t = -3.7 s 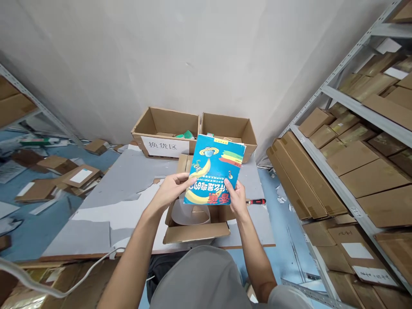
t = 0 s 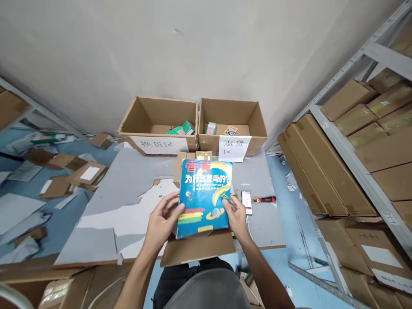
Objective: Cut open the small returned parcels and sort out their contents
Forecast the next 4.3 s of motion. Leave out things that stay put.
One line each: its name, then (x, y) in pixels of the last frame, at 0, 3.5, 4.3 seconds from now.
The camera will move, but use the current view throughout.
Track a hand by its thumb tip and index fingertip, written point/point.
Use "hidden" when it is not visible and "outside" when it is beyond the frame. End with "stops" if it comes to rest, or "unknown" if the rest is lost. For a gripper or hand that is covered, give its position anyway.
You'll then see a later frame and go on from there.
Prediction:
open cardboard shipping box: (198, 239) outside outside
left hand: (184, 203)/(182, 194) outside (237, 286)/(233, 269)

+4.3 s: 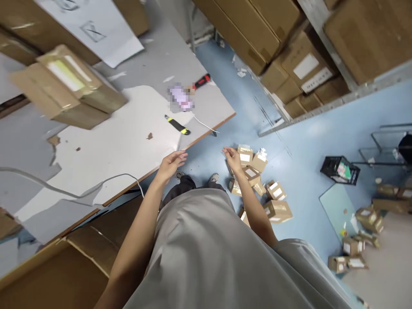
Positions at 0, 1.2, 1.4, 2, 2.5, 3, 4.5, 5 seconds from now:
small oblong taped parcel: (55, 101) (108, 99) (107, 102) (161, 154) (159, 152) (158, 148) (207, 140) (168, 149)
left hand: (186, 156)/(185, 153) (3, 156)/(25, 151) (9, 161)/(29, 156) (102, 181)/(101, 165) (109, 179)/(111, 172) (95, 167)/(107, 170) (157, 156)/(163, 144) (105, 168)/(108, 160)
right hand: (222, 148)/(222, 150) (49, 121)/(66, 103) (53, 126)/(61, 105) (147, 156)/(137, 134) (140, 154)/(142, 141) (138, 143)/(145, 144) (198, 155)/(201, 151) (147, 147)/(152, 140)

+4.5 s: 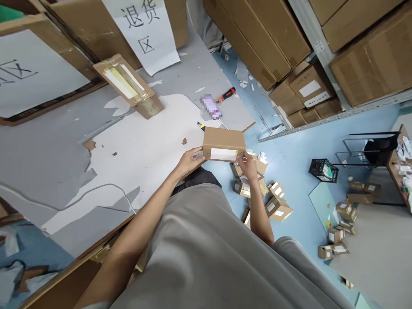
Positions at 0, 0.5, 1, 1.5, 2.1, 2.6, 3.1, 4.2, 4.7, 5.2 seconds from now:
small oblong taped parcel: (223, 144) (176, 155) (170, 155) (163, 152) (164, 154) (162, 157) (162, 154) (145, 168) (142, 168) (160, 164)
left hand: (208, 158)/(206, 147) (161, 169)/(154, 163) (164, 182)/(151, 170) (151, 173)/(147, 171) (154, 178)/(152, 174) (140, 171)/(138, 170) (139, 166)/(138, 165) (122, 186)/(128, 186) (120, 183)/(126, 188) (137, 177)/(139, 179)
right hand: (238, 157)/(237, 153) (191, 150)/(192, 143) (191, 149)/(189, 143) (185, 149)/(182, 144) (187, 154)/(185, 150) (178, 145)/(181, 144) (178, 141)/(183, 143) (152, 156)/(158, 157) (146, 159)/(154, 161) (175, 151)/(182, 153)

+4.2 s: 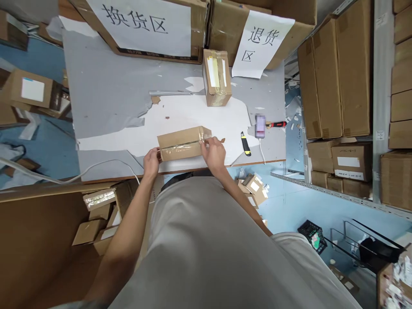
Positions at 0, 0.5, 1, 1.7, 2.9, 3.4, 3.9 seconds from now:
small oblong taped parcel: (184, 143) (183, 143) (197, 149) (207, 140) (208, 140) (211, 147) (212, 147)
left hand: (159, 147)/(161, 149) (160, 144)/(159, 150) (178, 148)/(174, 149) (191, 121)/(184, 119) unknown
right hand: (200, 140)/(201, 143) (195, 140)/(197, 144) (217, 146)/(219, 150) (229, 116)/(230, 119) (230, 127)/(229, 129) (242, 140)/(246, 135) (241, 140)/(243, 134)

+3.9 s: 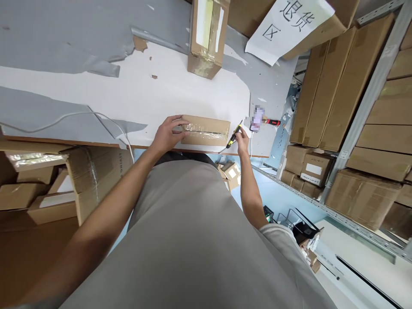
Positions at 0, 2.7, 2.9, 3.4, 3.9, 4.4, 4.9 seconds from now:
small oblong taped parcel: (205, 131) (197, 127) (200, 130) (220, 129) (211, 134) (204, 133) (204, 132)
yellow and black utility knife: (234, 136) hidden (231, 135) (249, 132) (218, 135) (199, 143) (192, 139)
left hand: (188, 134)/(188, 124) (190, 130)/(183, 114) (213, 144)/(215, 115) (223, 146)/(223, 107) (208, 142)/(199, 115) (195, 122)/(190, 118) (193, 121)/(189, 117)

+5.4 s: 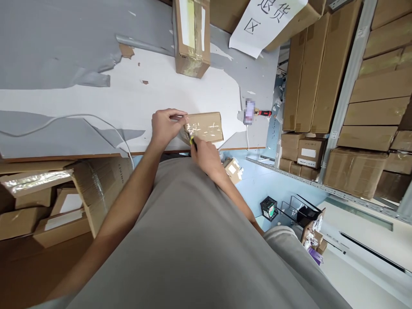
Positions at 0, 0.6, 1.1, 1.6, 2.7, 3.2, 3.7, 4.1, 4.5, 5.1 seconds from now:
small oblong taped parcel: (203, 128) (202, 130) (203, 130) (216, 129) (217, 128) (224, 128) (218, 127) (219, 126) (218, 127) (206, 130)
yellow and black utility knife: (192, 140) (222, 132) (221, 133) (232, 128) (206, 139) (236, 133) (233, 132) (233, 132) (232, 137) (233, 126)
left hand: (187, 120)/(188, 116) (191, 121)/(187, 117) (196, 126)/(187, 117) (211, 124)/(200, 122) (205, 124)/(200, 121) (224, 126)/(225, 123) (231, 131)/(231, 129) (233, 130)/(233, 131) (232, 132)/(233, 130) (211, 137)/(210, 131)
right hand: (193, 146)/(191, 141) (218, 135)/(218, 126) (217, 132)/(216, 134) (227, 130)/(224, 124) (214, 148)/(207, 139) (236, 133)/(232, 128) (233, 134)/(230, 125) (233, 134)/(230, 123) (233, 141)/(232, 134) (231, 125)/(228, 130)

